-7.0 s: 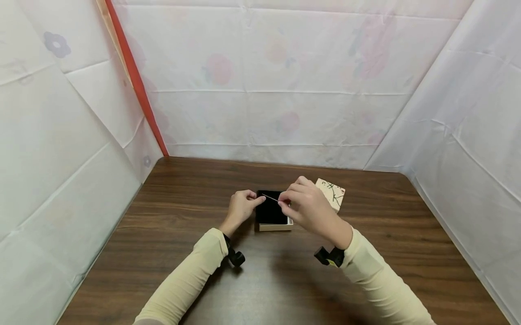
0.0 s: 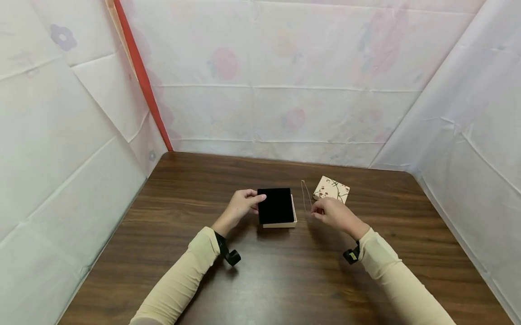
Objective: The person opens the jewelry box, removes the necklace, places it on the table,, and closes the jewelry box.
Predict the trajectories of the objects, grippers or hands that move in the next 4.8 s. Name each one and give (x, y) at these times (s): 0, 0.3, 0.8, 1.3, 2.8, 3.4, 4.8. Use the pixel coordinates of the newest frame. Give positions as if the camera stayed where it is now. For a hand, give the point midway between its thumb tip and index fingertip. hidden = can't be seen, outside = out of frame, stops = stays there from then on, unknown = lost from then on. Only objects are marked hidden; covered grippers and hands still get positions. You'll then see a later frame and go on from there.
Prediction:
thin silver necklace: (307, 197) (307, 203) (308, 209) (308, 212) (309, 211) (309, 216) (309, 216)
right hand: (306, 215) (306, 224) (305, 232) (304, 239) (298, 240) (294, 229) (290, 208)

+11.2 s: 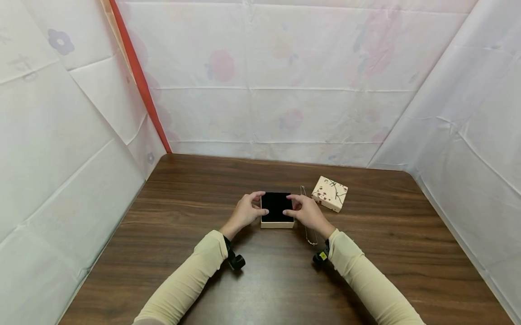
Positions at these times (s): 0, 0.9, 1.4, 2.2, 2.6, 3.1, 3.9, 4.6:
left hand: (260, 202) (261, 206) (261, 207) (263, 212) (263, 212) (263, 211) (263, 213) (262, 205)
right hand: (278, 205) (277, 208) (277, 209) (275, 213) (275, 213) (276, 214) (272, 214) (275, 211)

